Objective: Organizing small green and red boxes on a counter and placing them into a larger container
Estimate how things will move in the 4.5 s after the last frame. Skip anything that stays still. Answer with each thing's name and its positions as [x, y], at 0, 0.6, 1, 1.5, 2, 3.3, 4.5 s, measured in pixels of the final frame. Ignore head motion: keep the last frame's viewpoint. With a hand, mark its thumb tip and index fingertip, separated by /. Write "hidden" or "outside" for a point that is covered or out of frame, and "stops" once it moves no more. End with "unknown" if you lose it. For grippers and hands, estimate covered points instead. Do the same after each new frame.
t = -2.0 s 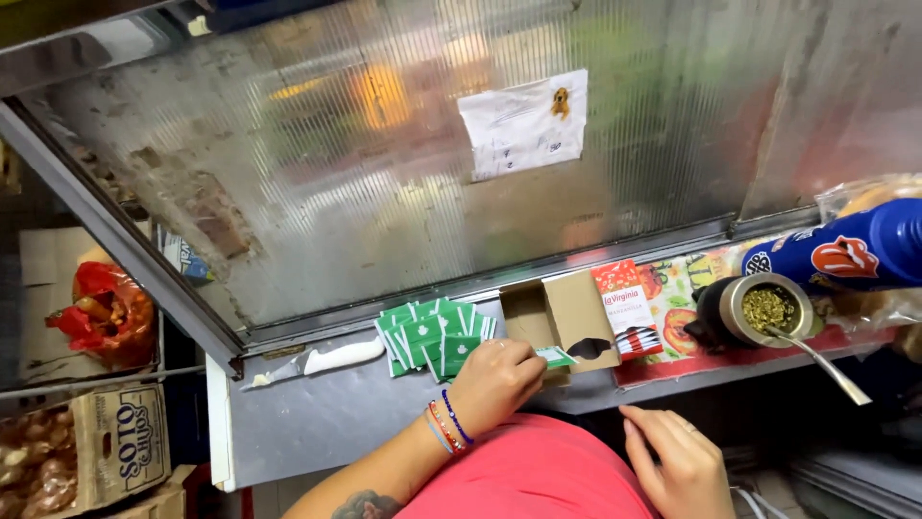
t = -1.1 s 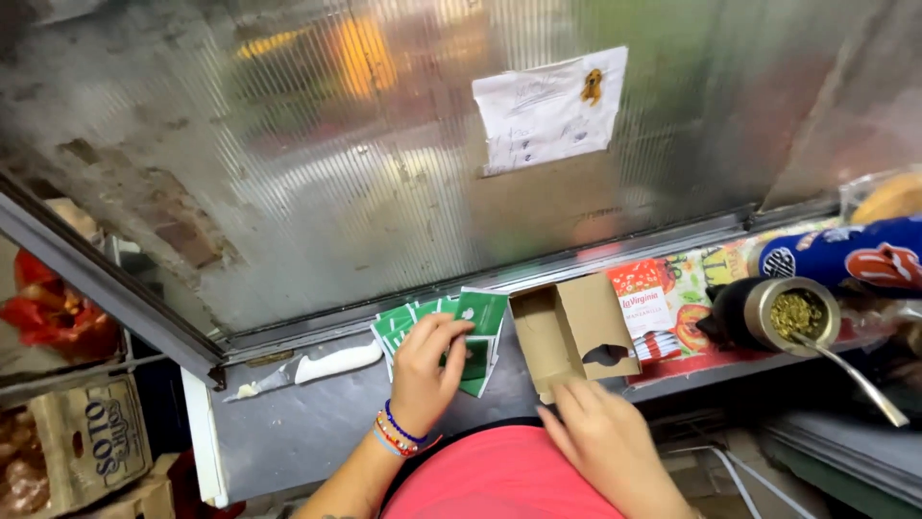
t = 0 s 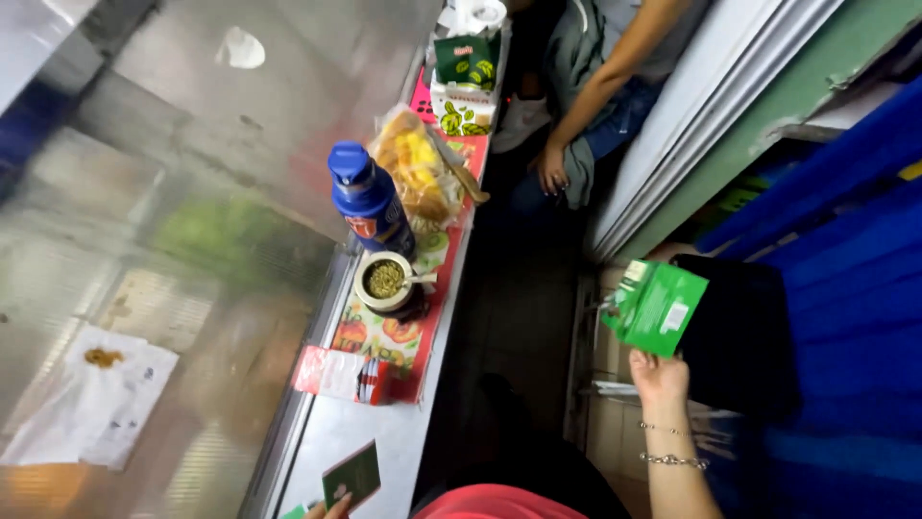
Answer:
green cardboard tea box: [657, 307] [666, 259] [484, 355] [339, 449] [336, 449] [378, 415] [285, 438]
green tea sachet: hidden hidden outside outside [287, 489] hidden [300, 459]
right hand: [664, 341]/[665, 346] [695, 297]/[688, 302] [508, 390]/[513, 388] [399, 466]/[411, 463] [376, 449]/[365, 445] [416, 407]/[401, 409] [373, 439]/[350, 431]

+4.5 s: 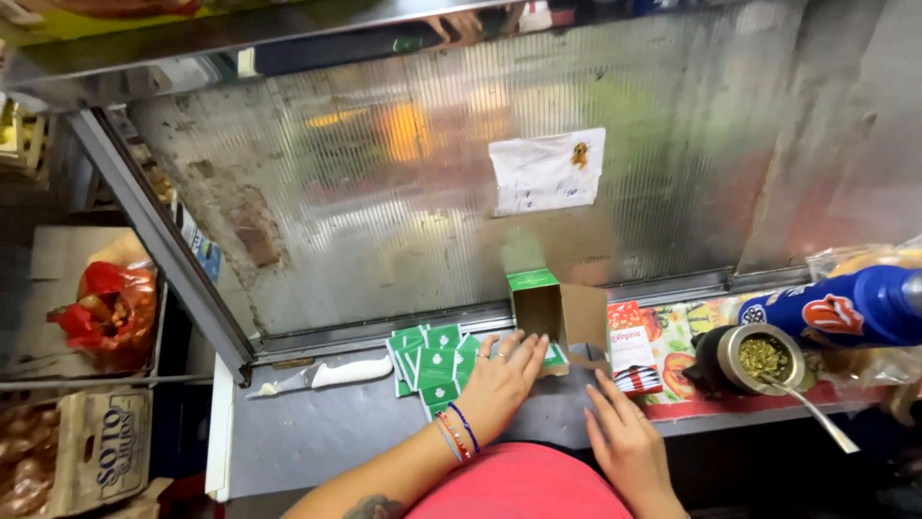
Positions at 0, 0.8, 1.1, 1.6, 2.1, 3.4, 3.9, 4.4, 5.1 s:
green tea sachet: hidden [456, 423] [458, 425] [541, 402] [549, 404] [540, 360] [538, 353] stops
green tea sachet: hidden hidden hidden hidden hidden hidden [443, 403] [486, 393] [549, 378]
left hand: [528, 378]/[544, 340] [449, 418]/[441, 398] [455, 437]/[444, 410] [515, 419]/[525, 414] [535, 422]/[531, 422] [522, 348]/[502, 362] [437, 421]/[435, 370] [472, 404]/[470, 402] [503, 398]/[516, 358]
right hand: [589, 412]/[588, 386] [619, 424]/[615, 421] [615, 427]/[613, 421] [584, 444]/[589, 429] [575, 443]/[568, 427] [570, 388]/[558, 375] [561, 401]/[562, 394] [568, 426]/[571, 416] [572, 405]/[562, 388]

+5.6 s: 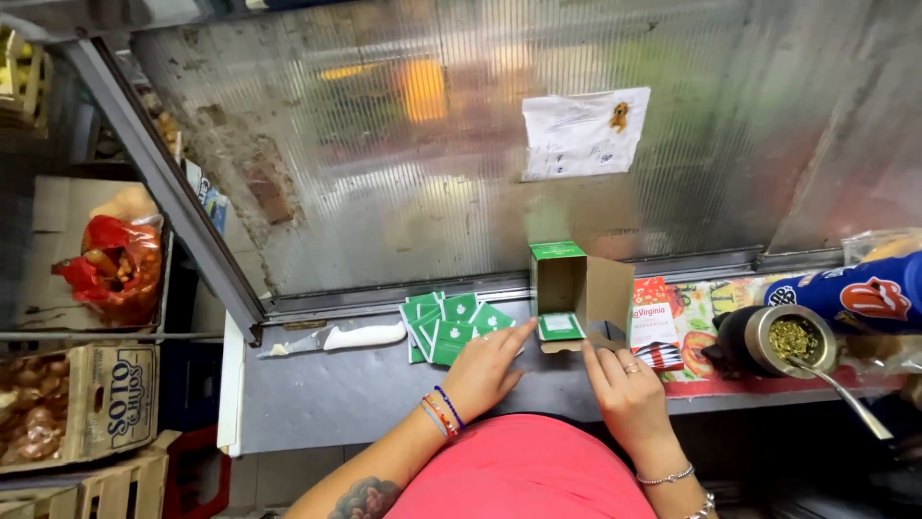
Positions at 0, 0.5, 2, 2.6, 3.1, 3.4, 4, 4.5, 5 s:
green tea sachet: [451, 342] [455, 344] [573, 344] [561, 321] [561, 321] [561, 321] [561, 321] hidden hidden
green tea sachet: hidden hidden hidden hidden [475, 375] [499, 374] [570, 349] [563, 317] [563, 317]
left hand: [518, 374]/[532, 322] [451, 367]/[462, 324] [514, 376]/[514, 365] [484, 366]/[481, 349] [467, 370]/[466, 349] [496, 371]/[502, 356] [491, 355]/[485, 315] [482, 354]/[486, 321] [478, 345]/[481, 333]
right hand: [599, 360]/[587, 344] [569, 371]/[577, 370] [591, 368]/[583, 353] [594, 365]/[576, 347] [577, 373]/[579, 368] [577, 407]/[572, 390] [596, 374]/[584, 362] [584, 363]/[581, 343] [571, 376]/[579, 368]

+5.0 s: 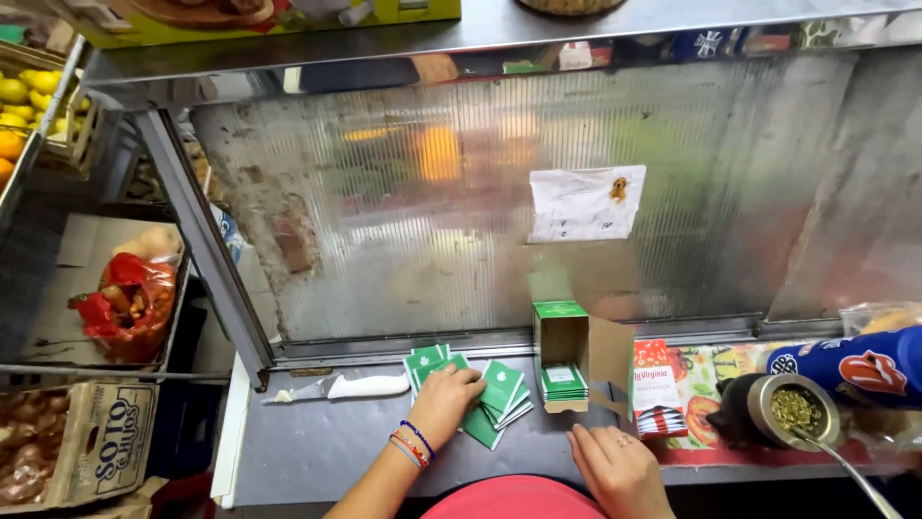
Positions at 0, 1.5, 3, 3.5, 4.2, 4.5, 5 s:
green tea sachet: [478, 421] [558, 427] [566, 392] [562, 374] stops
green tea sachet: hidden hidden [495, 398] [495, 398] [491, 386] [519, 421] [549, 425]
left hand: [477, 400]/[480, 388] [540, 440]/[547, 442] [456, 443]/[452, 442] [490, 431]/[475, 415] [503, 399]/[493, 373] [492, 394]/[535, 400] [503, 391]/[530, 426]
right hand: [568, 437]/[575, 429] [594, 440]/[592, 421] [572, 412]/[568, 407] [574, 438]/[574, 429] [616, 473]/[615, 468] [599, 446]/[595, 431] [578, 451]/[575, 433]

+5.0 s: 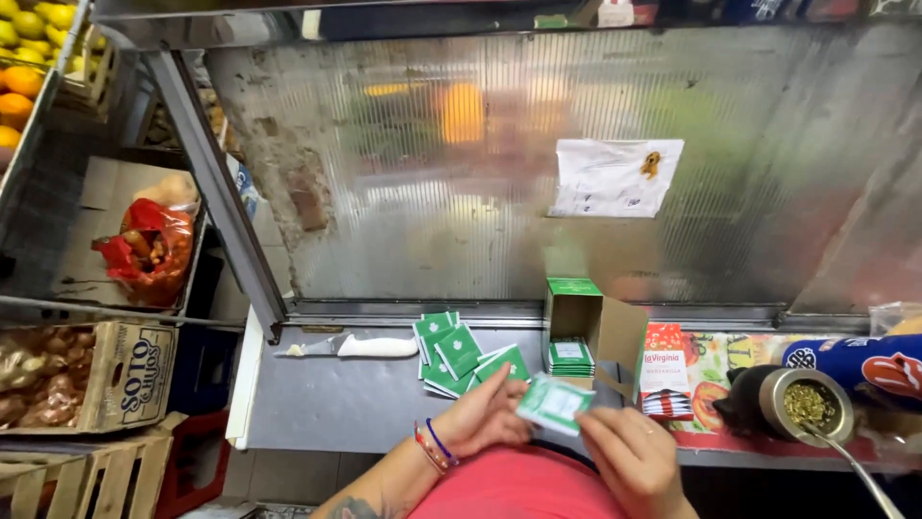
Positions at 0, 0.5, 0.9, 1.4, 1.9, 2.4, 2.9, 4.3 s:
green tea sachet: [555, 404] [577, 365] [569, 350] [569, 350] [569, 350] [569, 350] hidden hidden
green tea sachet: hidden [508, 369] [508, 369] [502, 366] [523, 397] [532, 417] [578, 361] [570, 345]
green tea sachet: hidden hidden hidden hidden [506, 360] [506, 360] [506, 360] [531, 427]
left hand: [510, 365]/[534, 401] [504, 396]/[494, 376] [498, 399]/[503, 357] [496, 393]/[492, 350] [494, 367]/[533, 396] [517, 368]/[542, 411] [473, 362]/[465, 354] [523, 390]/[535, 419]
right hand: [582, 432]/[580, 415] [580, 382]/[578, 375] [576, 389]/[576, 381] [569, 401]/[571, 396] [574, 414]/[570, 400] [581, 438]/[570, 418] [596, 387]/[586, 376] [557, 427]/[562, 432]

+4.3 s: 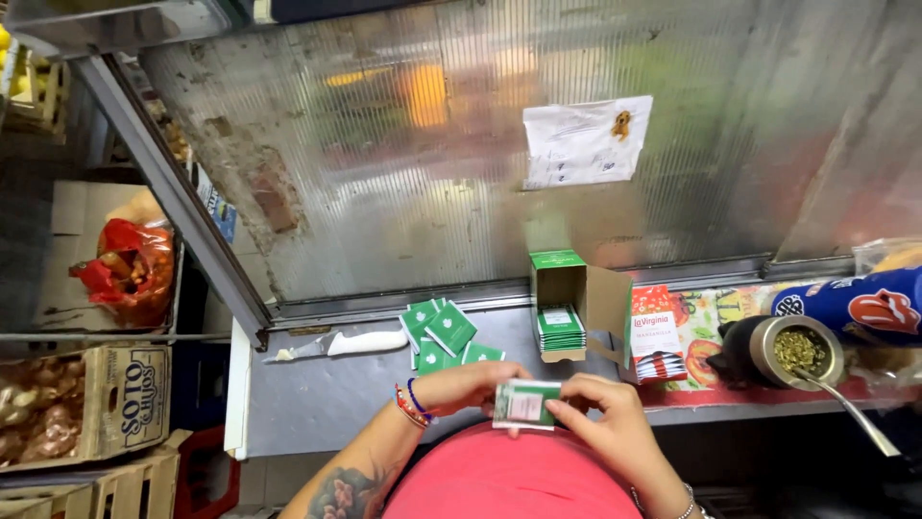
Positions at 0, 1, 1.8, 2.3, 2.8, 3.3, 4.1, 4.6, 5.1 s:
green tea sachet: [526, 405] [560, 317] [560, 317] hidden hidden hidden hidden hidden hidden
green tea sachet: [451, 327] [452, 328] [528, 375] [570, 341] [558, 314] [558, 314] hidden hidden hidden
green tea sachet: hidden hidden [443, 373] [443, 373] [449, 372] [506, 365] [562, 328] [555, 309] [555, 309]
green tea sachet: [483, 356] [483, 356] [483, 356] [483, 356] [483, 356] [483, 356] [483, 356] [490, 366] [543, 362]
left hand: [515, 369]/[529, 396] [457, 345]/[446, 325] [509, 394]/[515, 390] [447, 382]/[441, 351] [447, 400]/[444, 359] [487, 363]/[532, 364] [492, 353]/[489, 343] [488, 385]/[482, 354] [527, 378]/[527, 371]
right hand: [551, 403]/[557, 406] [575, 353]/[566, 363] [545, 403]/[542, 384] [591, 362]/[581, 349] [576, 361]/[575, 344] [542, 411]/[561, 387] [584, 357]/[573, 343] [570, 363]/[573, 359] [568, 391]/[558, 373]

